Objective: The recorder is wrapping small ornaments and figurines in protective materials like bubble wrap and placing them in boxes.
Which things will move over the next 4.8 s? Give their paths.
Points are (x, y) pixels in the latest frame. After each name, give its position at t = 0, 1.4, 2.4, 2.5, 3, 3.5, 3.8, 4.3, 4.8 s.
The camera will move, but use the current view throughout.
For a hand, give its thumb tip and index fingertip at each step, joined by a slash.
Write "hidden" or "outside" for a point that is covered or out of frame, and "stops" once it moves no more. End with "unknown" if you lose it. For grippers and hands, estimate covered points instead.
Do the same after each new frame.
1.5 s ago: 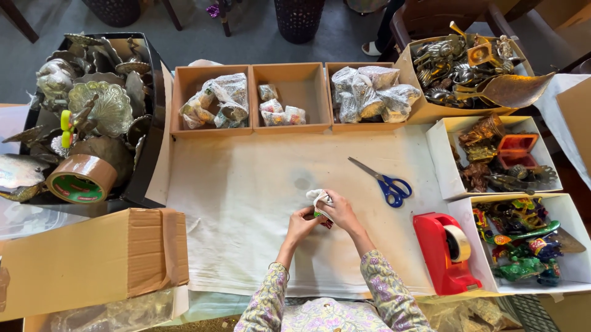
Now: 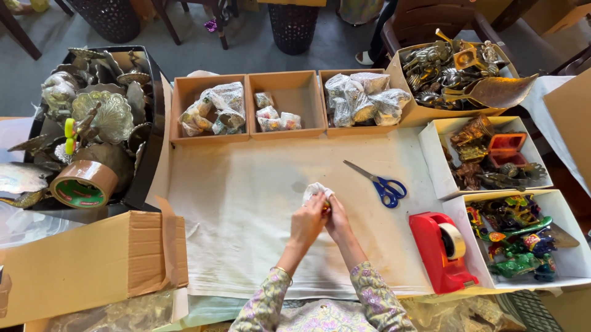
small red and green elephant figurine: (325, 208) (310, 209) (316, 205) (318, 208) (316, 209) (307, 215) (307, 209) (316, 209) (305, 215)
white wiping cloth: (316, 194) (323, 208) (357, 216) (354, 219) (331, 201) (310, 202) (317, 201) (326, 203) (316, 203)
left hand: (330, 213)/(322, 195) (315, 214)/(307, 206) (303, 207)/(304, 201) (303, 207)/(305, 203) (304, 208)/(307, 203) (302, 210)/(306, 203) (304, 210)/(307, 205) stops
right hand: (336, 193)/(324, 190) (323, 204)/(322, 195) (346, 230)/(346, 215) (344, 237)/(342, 220) (330, 206)/(332, 192) (310, 193)/(308, 188) (316, 204)/(319, 193) (327, 210)/(325, 197) (311, 208)/(309, 199)

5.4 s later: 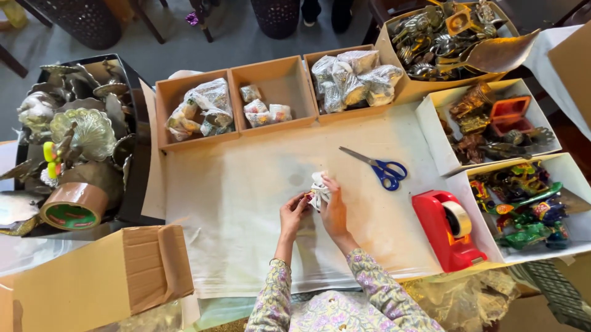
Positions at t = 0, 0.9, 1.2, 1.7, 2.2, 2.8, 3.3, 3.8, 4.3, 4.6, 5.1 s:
small red and green elephant figurine: (308, 197) hidden hidden hidden (320, 199) (318, 195) (311, 204) (324, 192) (322, 202) (317, 201) (332, 198)
white wiping cloth: (319, 191) (311, 189) (311, 192) (311, 189) (327, 185) (331, 191) (329, 202) (331, 192) (337, 195) (342, 194) (337, 198)
left hand: (303, 199)/(304, 193) (305, 200)/(306, 194) (304, 200)/(306, 194) (307, 201)/(308, 195) (306, 202)/(306, 194) (328, 215)/(324, 200) (297, 188)/(314, 183) (326, 190)/(317, 174) (327, 195)/(317, 190) (321, 196)/(321, 190) (332, 202)/(315, 179)
right hand: (316, 195)/(319, 181) (318, 198)/(315, 183) (313, 199)/(307, 186) (309, 196)/(311, 183) (327, 179)/(330, 178) (330, 193)/(326, 189) (322, 200)/(320, 196) (330, 193)/(319, 187) (334, 191)/(333, 188) (335, 191)/(337, 190) (341, 190)/(335, 184)

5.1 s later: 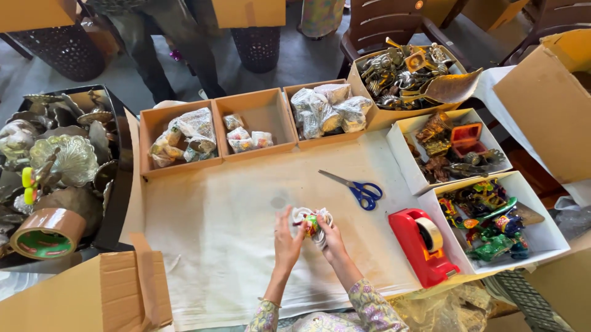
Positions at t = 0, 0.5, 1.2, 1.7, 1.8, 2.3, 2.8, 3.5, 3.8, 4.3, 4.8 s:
small red and green elephant figurine: (311, 224) (293, 216) (302, 232) (312, 227) (313, 228) (309, 226) (298, 220) (309, 223) (304, 207) (309, 213) (313, 223)
white wiping cloth: (316, 224) (315, 227) (318, 222) (313, 218) (316, 221) (319, 216) (312, 206) (309, 205) (318, 223) (319, 228) (323, 220)
left hand: (310, 229)/(294, 206) (303, 220)/(292, 202) (309, 233)/(306, 227) (305, 232)/(297, 209) (310, 239)/(307, 215) (304, 226)/(310, 223) (299, 224)/(299, 216) (299, 225)/(300, 217) (292, 215)/(295, 209) (307, 223)/(296, 201) (307, 239)/(299, 210)
right hand: (319, 216)/(314, 211) (317, 220)/(312, 215) (308, 226)/(312, 217) (319, 214)/(310, 214) (319, 216)/(312, 214) (316, 219)/(319, 215) (304, 224)/(306, 208) (319, 203)/(314, 203) (333, 213)/(318, 207) (323, 215)/(314, 213) (323, 215)/(319, 212)

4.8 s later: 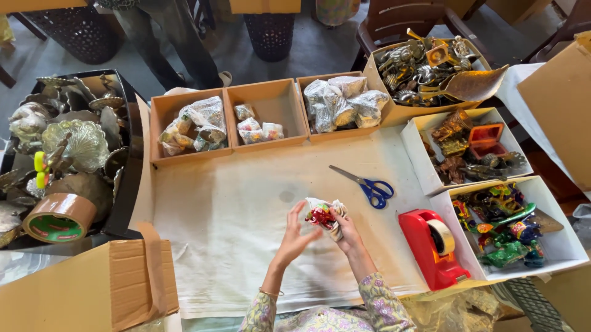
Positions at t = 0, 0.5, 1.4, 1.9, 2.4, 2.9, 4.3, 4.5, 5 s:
small red and green elephant figurine: (321, 216) (307, 217) (314, 212) (310, 210) (320, 208) (318, 216) (317, 212) (317, 214) (323, 221)
white wiping cloth: (331, 213) (332, 210) (333, 214) (333, 213) (323, 199) (342, 206) (324, 205) (322, 204) (335, 205)
left hand: (316, 233)/(308, 203) (299, 216)/(307, 213) (317, 215)/(315, 206) (309, 216)/(310, 211) (317, 216)/(313, 210) (324, 226)/(316, 209) (315, 223)/(315, 204) (314, 211)/(307, 199) (321, 215)/(318, 208)
right hand: (332, 209)/(328, 206) (324, 210)/(329, 207) (327, 208)/(325, 202) (327, 206)/(328, 201) (337, 200)/(327, 193) (347, 202)/(344, 203) (325, 207)/(323, 200) (326, 209)/(321, 201) (332, 205)/(326, 204)

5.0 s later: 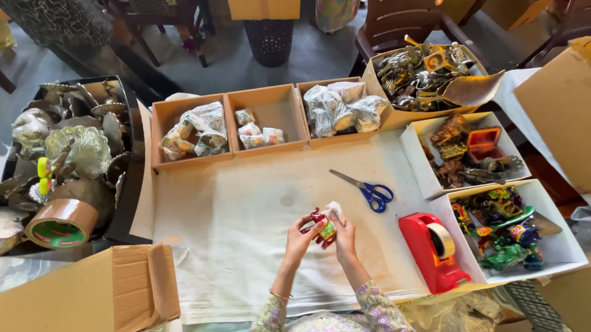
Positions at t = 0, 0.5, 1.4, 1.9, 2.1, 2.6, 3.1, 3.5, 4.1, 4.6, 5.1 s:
small red and green elephant figurine: (323, 229) (302, 224) (303, 223) (300, 212) stops
white wiping cloth: (334, 212) (313, 220) (322, 222) (354, 212) (365, 217) (362, 232) (438, 205) (488, 213) (476, 221) (466, 227) (466, 227)
left hand: (320, 222)/(318, 215) (298, 215)/(297, 213) (296, 221)/(297, 217) (301, 217)/(292, 208) (304, 218)/(300, 205) (303, 229)/(296, 202) (303, 234)/(285, 216) (299, 233)/(286, 216) (300, 235)/(287, 220) (300, 236)/(288, 221) (300, 231)/(287, 217)
right hand: (331, 212)/(326, 212) (320, 222)/(315, 212) (322, 218)/(326, 213) (360, 211)/(367, 204) (370, 215)/(379, 210) (362, 228)/(363, 220) (442, 203)/(458, 202) (520, 215)/(522, 221) (467, 210)/(469, 217) (492, 265)/(499, 263) outside

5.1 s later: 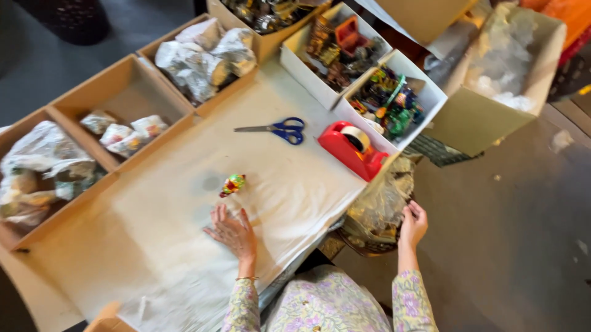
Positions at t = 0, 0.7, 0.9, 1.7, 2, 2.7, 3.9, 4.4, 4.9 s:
bubble wrap sheet: hidden (369, 208) (371, 206) (388, 194) (344, 192) (267, 210) (253, 202) (270, 194) (248, 222)
left hand: (243, 211)/(223, 205) (243, 215)/(225, 213) (271, 207)/(255, 201) (379, 225)/(386, 201) (331, 192)/(339, 188) (241, 248)/(238, 233) (283, 253)/(270, 240) (252, 252)/(249, 243) (241, 247)/(237, 244)
right hand: (406, 206)/(412, 202) (366, 211)/(365, 207) (376, 209)/(376, 206) (399, 193)/(387, 186) (385, 179)/(361, 172) (302, 205)/(293, 196) (285, 195)/(272, 189) (290, 190)/(275, 192) (283, 201)/(252, 207)

